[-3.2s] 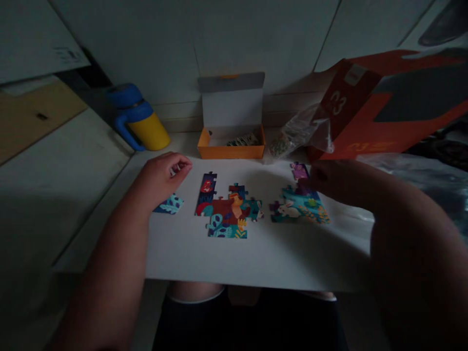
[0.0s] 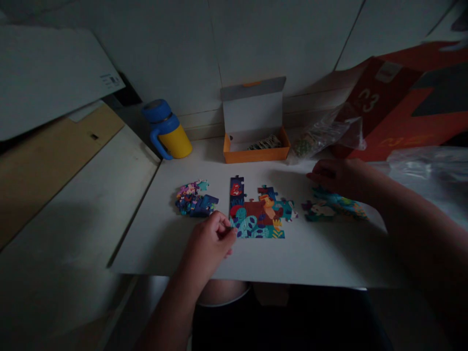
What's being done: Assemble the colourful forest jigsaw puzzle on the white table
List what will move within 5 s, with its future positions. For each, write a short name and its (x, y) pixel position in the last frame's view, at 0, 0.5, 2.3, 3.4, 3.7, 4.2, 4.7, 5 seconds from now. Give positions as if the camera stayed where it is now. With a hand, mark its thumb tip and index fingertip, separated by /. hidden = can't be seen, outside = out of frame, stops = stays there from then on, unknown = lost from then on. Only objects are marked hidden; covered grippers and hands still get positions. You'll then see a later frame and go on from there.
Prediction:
joined puzzle section with white rabbit: (333, 205) (333, 205) (332, 199) (335, 217) (335, 216) (336, 222) stops
left hand: (238, 230)/(231, 230) (242, 239)/(245, 232) (276, 223)/(277, 214) (260, 226)/(268, 206) (266, 223)/(271, 213) unknown
right hand: (311, 177)/(319, 181) (310, 177)/(318, 181) (334, 162)/(331, 162) (326, 164)/(313, 161) (323, 167)/(313, 165) (322, 168)/(314, 165) stops

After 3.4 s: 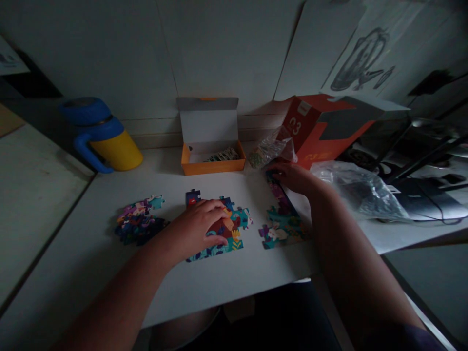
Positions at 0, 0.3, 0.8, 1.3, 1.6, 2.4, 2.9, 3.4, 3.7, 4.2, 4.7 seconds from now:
navy corner puzzle piece: (156, 226) (156, 226) (156, 226) (156, 226) (162, 231) (193, 187) (188, 181) (193, 183) stops
right hand: (274, 175)/(265, 173) (273, 178)/(265, 176) (271, 178)/(266, 175) (270, 179)/(266, 176) (270, 179)/(266, 175) (262, 176)/(260, 175) (259, 179)/(257, 180) stops

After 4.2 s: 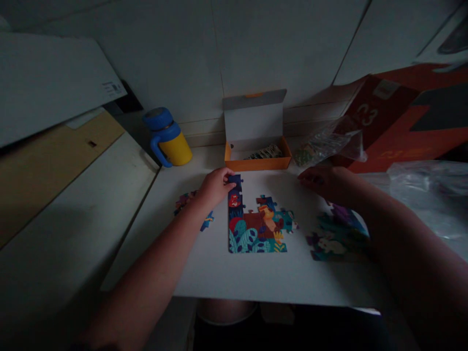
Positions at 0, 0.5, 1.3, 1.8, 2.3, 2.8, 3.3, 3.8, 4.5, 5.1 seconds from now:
blue edge puzzle piece with yellow marks: (207, 221) (203, 220) (237, 193) (266, 193) (276, 194) (282, 194) (314, 179) stops
left hand: (234, 186)/(236, 177) (207, 212)/(207, 203) (233, 196)/(233, 183) (267, 196)/(263, 184) (270, 195)/(263, 193) (277, 195)/(271, 193) (304, 182)/(303, 176) (304, 181)/(304, 176) (309, 184)/(316, 179) (311, 186)/(311, 178)
right hand: (304, 182)/(300, 183) (304, 182)/(300, 182) (329, 161)/(324, 168) (298, 180)/(294, 185) (286, 193)/(284, 196) (331, 178)/(333, 184) (329, 179)/(331, 183) (326, 183)/(330, 185) stops

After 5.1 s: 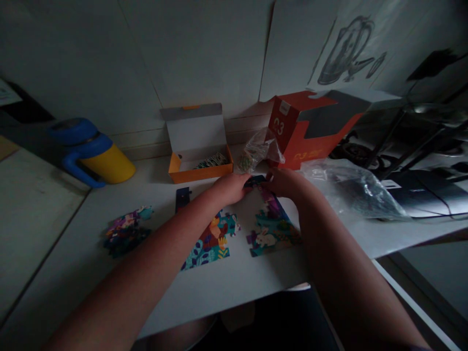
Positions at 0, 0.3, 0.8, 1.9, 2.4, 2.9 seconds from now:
left hand: (252, 189)/(253, 182) (249, 189)/(253, 185) (248, 189)/(251, 183) (243, 272)/(264, 271) unknown
right hand: (263, 184)/(267, 183) (263, 184)/(267, 182) (261, 180)/(258, 180) (261, 182)/(261, 182) (261, 182)/(262, 182) unknown

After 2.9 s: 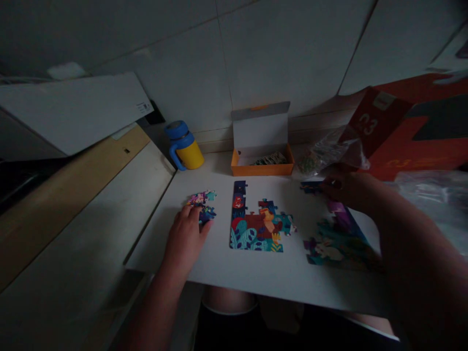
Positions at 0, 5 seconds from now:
dark blue edge puzzle piece: (205, 216) (251, 185)

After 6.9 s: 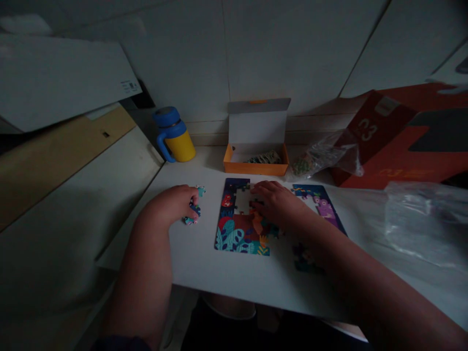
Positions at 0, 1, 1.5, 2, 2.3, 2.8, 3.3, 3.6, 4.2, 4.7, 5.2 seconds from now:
teal puzzle piece with pink flower: (190, 219) (190, 219) (190, 211) (189, 208) (223, 200) (247, 194) (259, 194) (290, 201) (310, 203) (308, 198) (312, 202)
left hand: (194, 218)/(194, 208) (195, 212)/(192, 200) (190, 212)/(195, 202) (199, 208)/(197, 207) (221, 193)/(218, 191) (241, 191)/(239, 191) (253, 200)/(252, 196) (255, 206)/(256, 203) (255, 210)/(256, 212) stops
right hand: (254, 203)/(250, 193) (254, 205)/(249, 197) (254, 205)/(249, 198) (254, 205)/(249, 197) (253, 203)/(247, 195) (262, 202)/(251, 194) (257, 196)/(256, 193) (285, 197)/(283, 191) (312, 202)/(305, 196) (314, 196)/(311, 196) (318, 202)/(316, 199)

